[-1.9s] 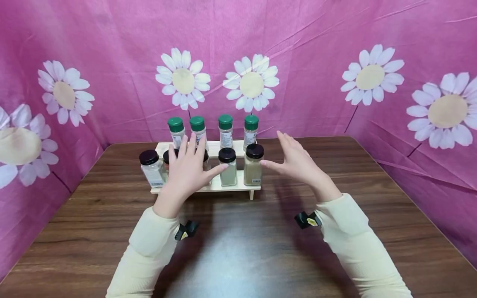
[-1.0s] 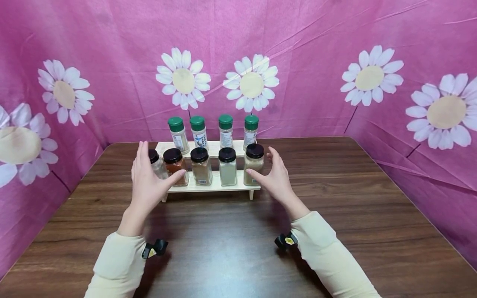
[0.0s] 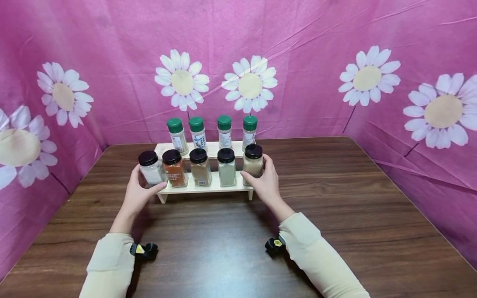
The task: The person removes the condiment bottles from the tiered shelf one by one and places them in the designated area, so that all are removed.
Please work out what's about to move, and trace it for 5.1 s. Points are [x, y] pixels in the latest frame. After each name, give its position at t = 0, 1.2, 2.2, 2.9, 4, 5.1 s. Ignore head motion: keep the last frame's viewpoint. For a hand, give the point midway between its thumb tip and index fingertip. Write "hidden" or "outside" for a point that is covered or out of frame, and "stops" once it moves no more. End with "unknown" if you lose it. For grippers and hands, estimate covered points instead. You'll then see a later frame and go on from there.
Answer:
black-capped jar of tan spice: [253, 165] [253, 165] [275, 162] [273, 156] [268, 148] [265, 147]
left hand: [157, 173] [167, 185] stops
right hand: [256, 163] [257, 164] [279, 161] [278, 154] [272, 146] [269, 146]

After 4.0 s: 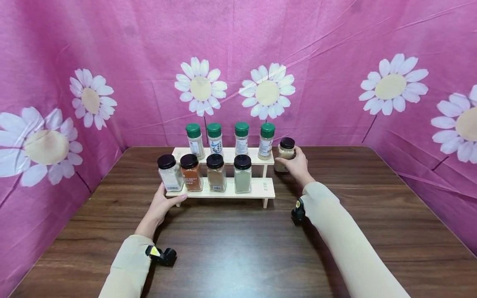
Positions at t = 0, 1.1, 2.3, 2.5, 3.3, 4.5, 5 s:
right hand: [288, 153] [285, 152] [295, 151] [298, 152] [298, 161] [272, 174] [256, 174]

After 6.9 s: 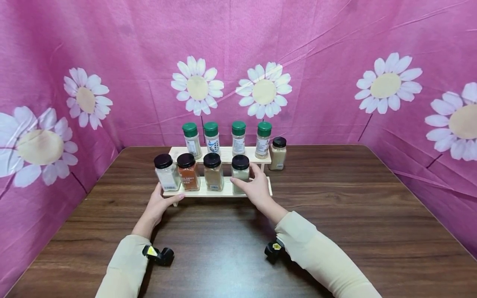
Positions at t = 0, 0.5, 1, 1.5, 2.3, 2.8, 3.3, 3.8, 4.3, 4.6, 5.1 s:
black-capped jar of pale green spice: [240, 175] [249, 178] [264, 178] [285, 178] [303, 172] [306, 166] [305, 160] [304, 158] stops
right hand: [241, 172] [249, 176] [266, 176] [288, 176] [307, 171] [310, 165] [309, 158] [309, 155] stops

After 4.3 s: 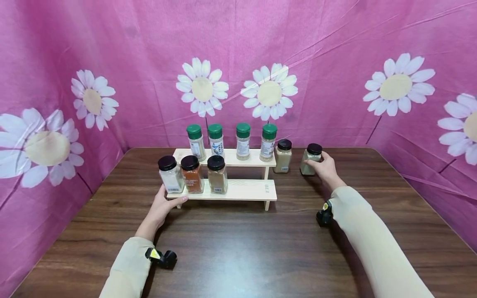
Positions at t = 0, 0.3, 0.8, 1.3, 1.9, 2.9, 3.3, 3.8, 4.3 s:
right hand: [315, 157] [315, 157] [315, 156] [317, 158] [322, 162] [321, 172] [312, 173] [299, 179] [281, 178]

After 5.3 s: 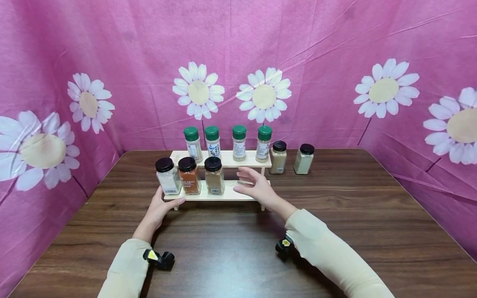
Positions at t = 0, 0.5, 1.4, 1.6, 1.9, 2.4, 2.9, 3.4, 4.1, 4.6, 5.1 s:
black-capped jar of brown spice: [214, 175] [214, 175] [214, 175] [214, 176] [214, 177] [220, 178] [234, 179] [254, 179] [286, 178] [305, 176] [318, 172]
right hand: [241, 179] [228, 177] [218, 174] [217, 174] [217, 174] [223, 175] [238, 177] [260, 177] [294, 176] [314, 174] [326, 170]

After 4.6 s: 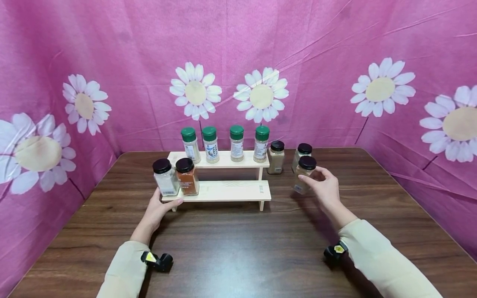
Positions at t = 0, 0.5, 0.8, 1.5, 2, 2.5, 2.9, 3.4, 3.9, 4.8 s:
black-capped jar of brown spice: [303, 175] [315, 171] [320, 169] [326, 162] [331, 160] stops
right hand: [312, 174] [324, 170] [331, 167] [336, 159] [342, 157] [341, 157] [341, 158] [341, 157] [344, 151] [349, 134]

